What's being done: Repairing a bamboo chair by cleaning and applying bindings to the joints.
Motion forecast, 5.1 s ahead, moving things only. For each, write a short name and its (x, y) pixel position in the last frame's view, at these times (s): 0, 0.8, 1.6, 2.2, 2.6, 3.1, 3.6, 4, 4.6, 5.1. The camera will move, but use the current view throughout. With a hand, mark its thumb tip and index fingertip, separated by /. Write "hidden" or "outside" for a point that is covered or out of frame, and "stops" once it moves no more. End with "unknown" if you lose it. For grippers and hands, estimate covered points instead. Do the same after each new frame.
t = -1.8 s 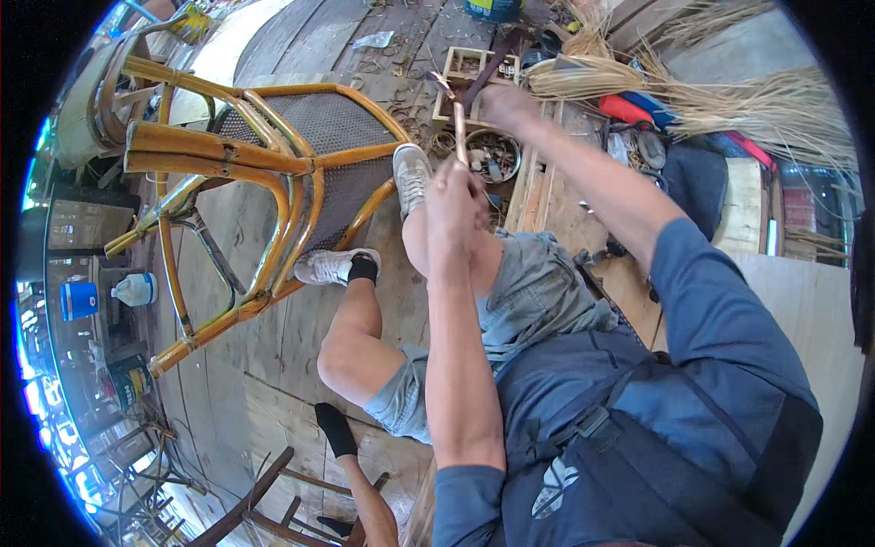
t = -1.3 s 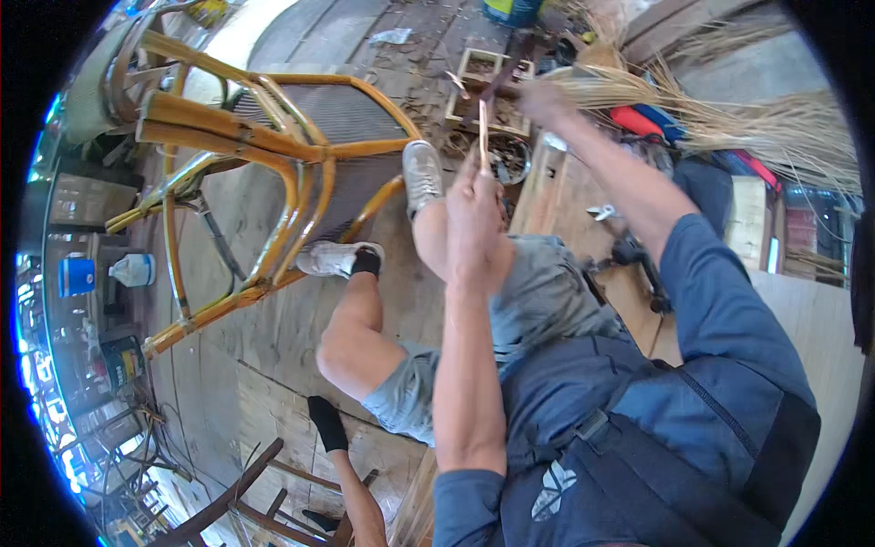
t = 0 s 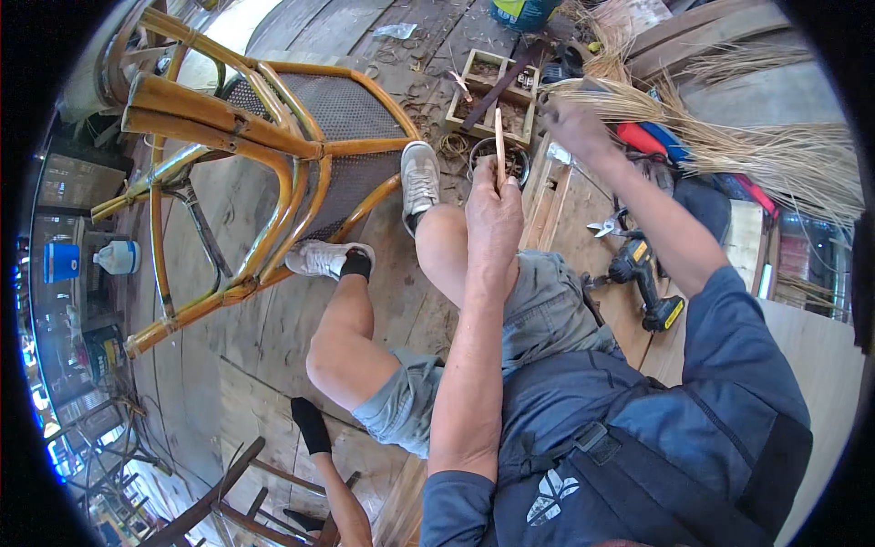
tapered wooden stick: (499, 148) (498, 134) (351, 81) (350, 99) (332, 99) (319, 101) (310, 124) (285, 102) (301, 105) (318, 83)
dark carving knife: (544, 107) (576, 225) hidden hidden hidden hidden hidden hidden hidden hidden
yellow bamboo chair: (260, 171) (260, 171) (260, 171) (247, 175) (249, 175) (258, 163) (253, 165) (254, 159) (239, 177) (246, 158)
left hand: (505, 178)/(506, 166) (516, 170)/(519, 165) (264, 197)/(260, 193) (277, 180)/(261, 188) (267, 164)/(266, 174) (279, 166)/(278, 166) (280, 171)/(278, 171) (276, 170)/(275, 169) (291, 162)/(283, 156) (306, 150)/(282, 149)
right hand: (549, 114)/(552, 110) (575, 225)/(584, 212) (385, 89)/(387, 79) (368, 111)/(365, 98) (363, 109)/(355, 98) (374, 83)/(364, 81) (364, 128)/(355, 104) (346, 109)/(314, 83) (352, 94)/(326, 83) (343, 82)/(329, 68)

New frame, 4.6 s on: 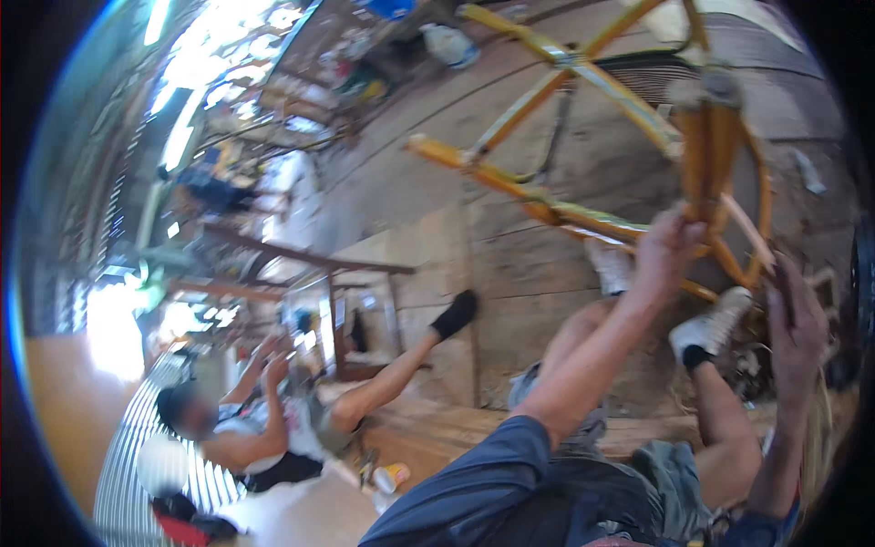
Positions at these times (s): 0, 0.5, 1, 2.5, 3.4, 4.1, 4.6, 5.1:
tapered wooden stick: (752, 235) (779, 252) (796, 252) (776, 245) (799, 286) (782, 278) (755, 249) (743, 227)
yellow bamboo chair: (636, 150) (657, 145) (672, 146) (670, 161) (678, 153) (649, 150) (639, 140) (655, 140)
left hand: (693, 229)/(693, 214) (710, 240)/(698, 210) (715, 236)/(701, 209) (724, 228)/(709, 192) (594, 86)/(624, 78) (619, 97)/(641, 106) (677, 193)/(688, 205) (672, 184)/(666, 161)
right hand: (777, 292)/(778, 254) (787, 293)/(793, 259) (797, 286)/(804, 247) (782, 266)/(776, 281) (794, 307)/(810, 281) (775, 294)/(780, 295) (761, 284)/(766, 282) (758, 288)/(768, 280)

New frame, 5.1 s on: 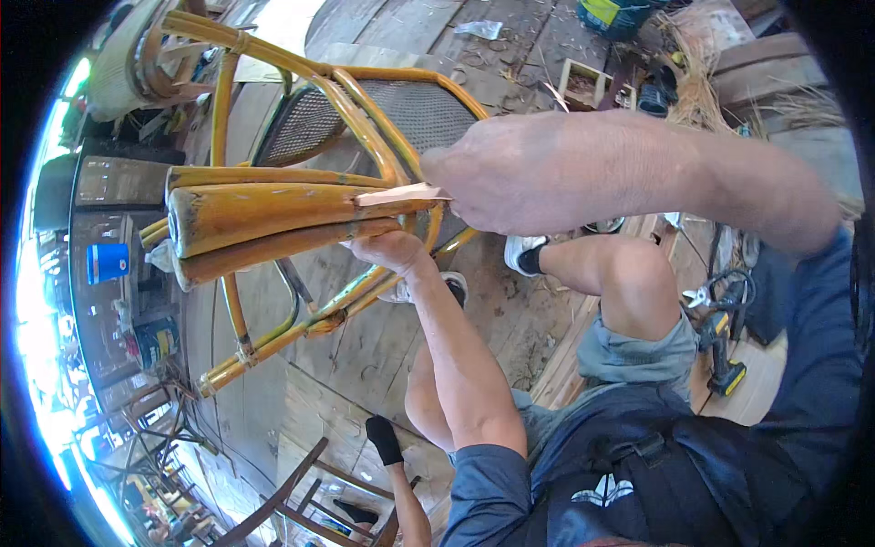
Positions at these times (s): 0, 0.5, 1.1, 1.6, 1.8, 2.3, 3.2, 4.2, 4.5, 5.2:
tapered wooden stick: (403, 196) (454, 210) (683, 251) (693, 258) stops
yellow bamboo chair: (328, 185) (322, 200) (325, 198) (340, 243) (343, 253) (344, 235) (411, 247) (321, 253) (332, 256) (376, 232)
left hand: (348, 221)/(335, 204) (335, 217)/(322, 197) (307, 226)/(327, 208) (331, 297)/(352, 279) (348, 300)/(356, 278) (365, 287)/(379, 269) (215, 386)/(196, 325) (122, 342)/(126, 336) (134, 354)/(131, 346) (176, 353)/(161, 340)
right hand: (466, 220)/(470, 199) (546, 215)/(534, 196) (697, 278)/(698, 268) (714, 280)/(720, 266) (724, 314)/(727, 303) (705, 343)/(720, 325) (704, 340)/(726, 315) (706, 327)/(725, 304) (706, 327)/(727, 303) (713, 313)/(713, 302)

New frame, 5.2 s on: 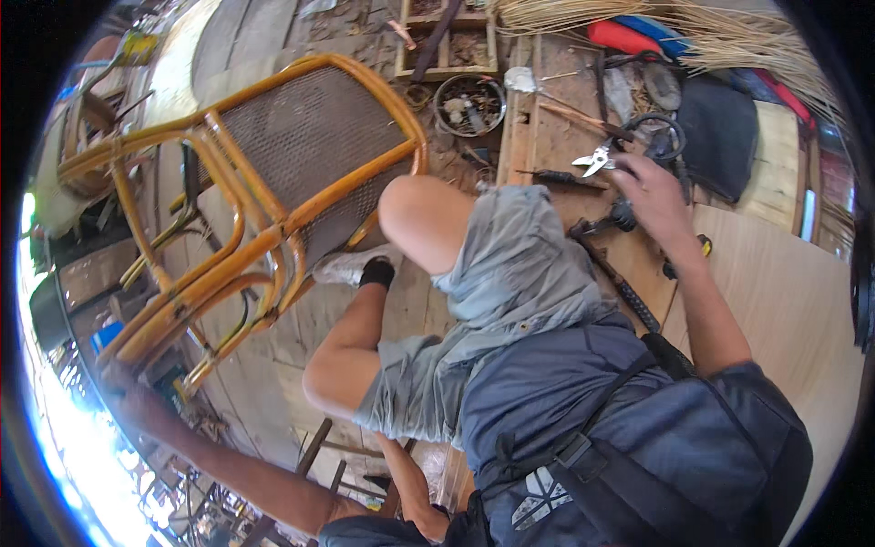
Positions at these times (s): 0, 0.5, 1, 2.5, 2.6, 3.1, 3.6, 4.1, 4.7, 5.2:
tapered wooden stick: (581, 118) (579, 112) (355, 274) (362, 187) (346, 192) (344, 184) (353, 186) (366, 190) (362, 201) (364, 203)
dark carving knife: (563, 179) (563, 179) (563, 179) (418, 51) (408, 59) (382, 126) (374, 176) (385, 147) (378, 163) (395, 139)
left hand: (114, 359)/(115, 359) (185, 420)/(166, 408) (377, 263)/(409, 246) (377, 218)/(379, 200) (368, 218)/(365, 197) (373, 202)/(372, 181) (364, 217)/(379, 209) (372, 218)/(395, 211) (365, 226)/(386, 220) (366, 226)/(384, 225)
right hand: (624, 173)/(624, 160) (612, 134)/(610, 117) (490, 241)/(478, 201) (420, 59)/(425, 54) (414, 67)/(418, 58) (409, 85)/(419, 78) (384, 169)/(387, 161) (392, 150)/(387, 140) (391, 161)/(390, 152) (403, 140)/(397, 127)

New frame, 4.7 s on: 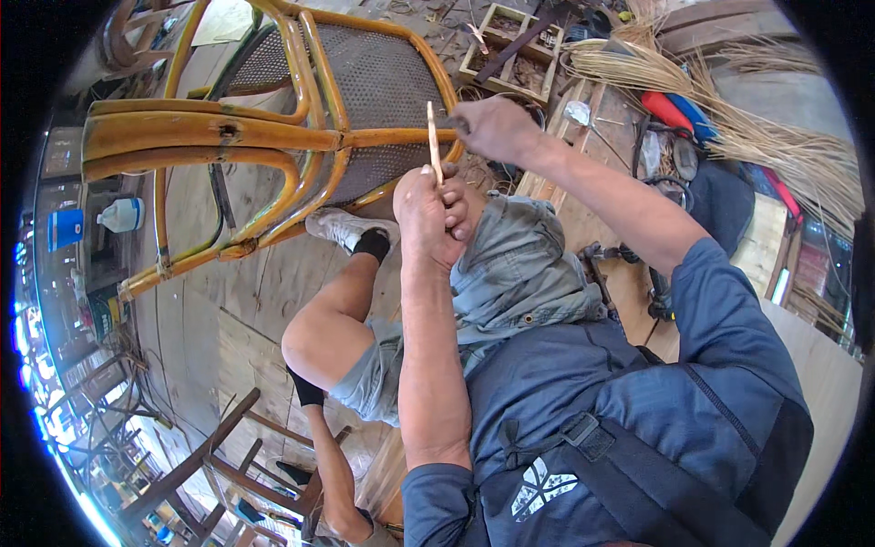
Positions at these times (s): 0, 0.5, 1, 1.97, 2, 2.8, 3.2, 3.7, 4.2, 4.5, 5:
tapered wooden stick: (435, 145) (435, 147) (438, 150) (460, 135) (452, 141) (447, 134) (446, 132) (459, 129) (446, 131) (439, 132) (440, 129)
dark carving knife: (453, 123) (475, 111) (468, 131) (497, 85) (499, 81) (502, 101) (452, 148) (462, 142) (488, 129) (454, 155) (444, 147)
left hand: (428, 167)/(450, 170) (427, 169)/(448, 174) (429, 167)/(449, 172) (458, 171)/(465, 185) (458, 174)/(465, 187) (452, 164)/(461, 176) (453, 162)/(468, 178) (470, 159)/(473, 170) (459, 165)/(459, 168) (457, 169)/(457, 162) (455, 169)/(453, 151)
right hand: (462, 128)/(461, 121) (478, 116)/(475, 104) (476, 130)/(474, 125) (485, 121)/(486, 117) (497, 100)/(498, 96) (500, 103)/(500, 95) (461, 153)/(464, 144) (481, 138)/(475, 131) (489, 132)/(487, 126) (467, 152)/(467, 147) (466, 134)/(466, 129)

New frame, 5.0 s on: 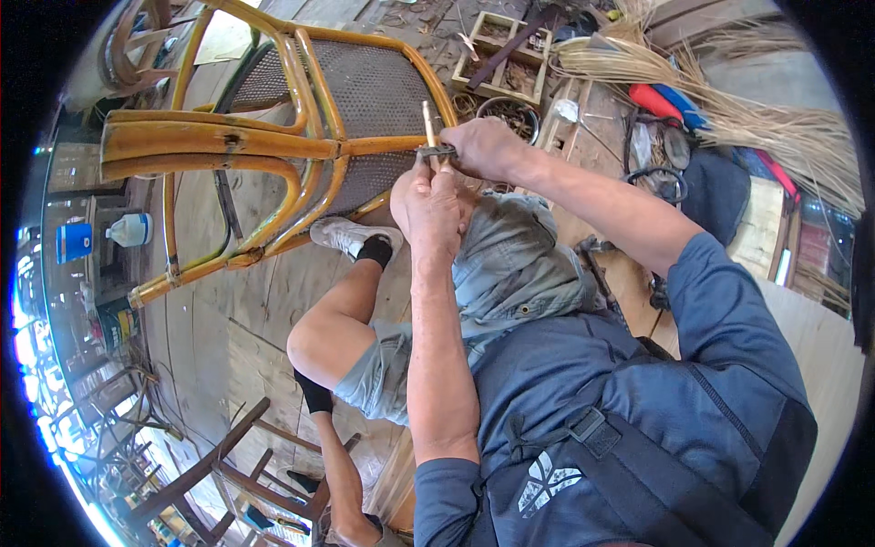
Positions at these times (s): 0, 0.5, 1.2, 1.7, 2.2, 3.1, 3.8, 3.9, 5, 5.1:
tapered wooden stick: (431, 133) (439, 138) (447, 144) (460, 136) (431, 161) (328, 165) (243, 180) (235, 177) (200, 165) hidden
dark carving knife: (437, 150) (454, 142) (454, 135) (476, 112) (607, 171) (609, 171) (609, 171) (609, 171) hidden hidden
yellow bamboo chair: (267, 150) (267, 150) (267, 150) (267, 150) (267, 150) (263, 158) (235, 177) (235, 172) (180, 184) (149, 192)
left hand: (447, 169)/(444, 153) (445, 170)/(452, 164) (468, 170)/(459, 150) (479, 167)/(469, 144) (430, 180)/(451, 177) (83, 160)/(81, 164) (76, 196)/(72, 192) (81, 182)/(75, 185) (81, 181)/(79, 175) (76, 175)/(75, 177)
right hand: (458, 138)/(458, 133) (471, 143)/(464, 138) (477, 127)/(476, 122) (501, 104)/(501, 100) (606, 169)/(612, 146) (361, 179)/(363, 168) (265, 183)/(283, 192) (262, 180)/(281, 189) (206, 183)/(219, 176) (196, 192)/(195, 190)

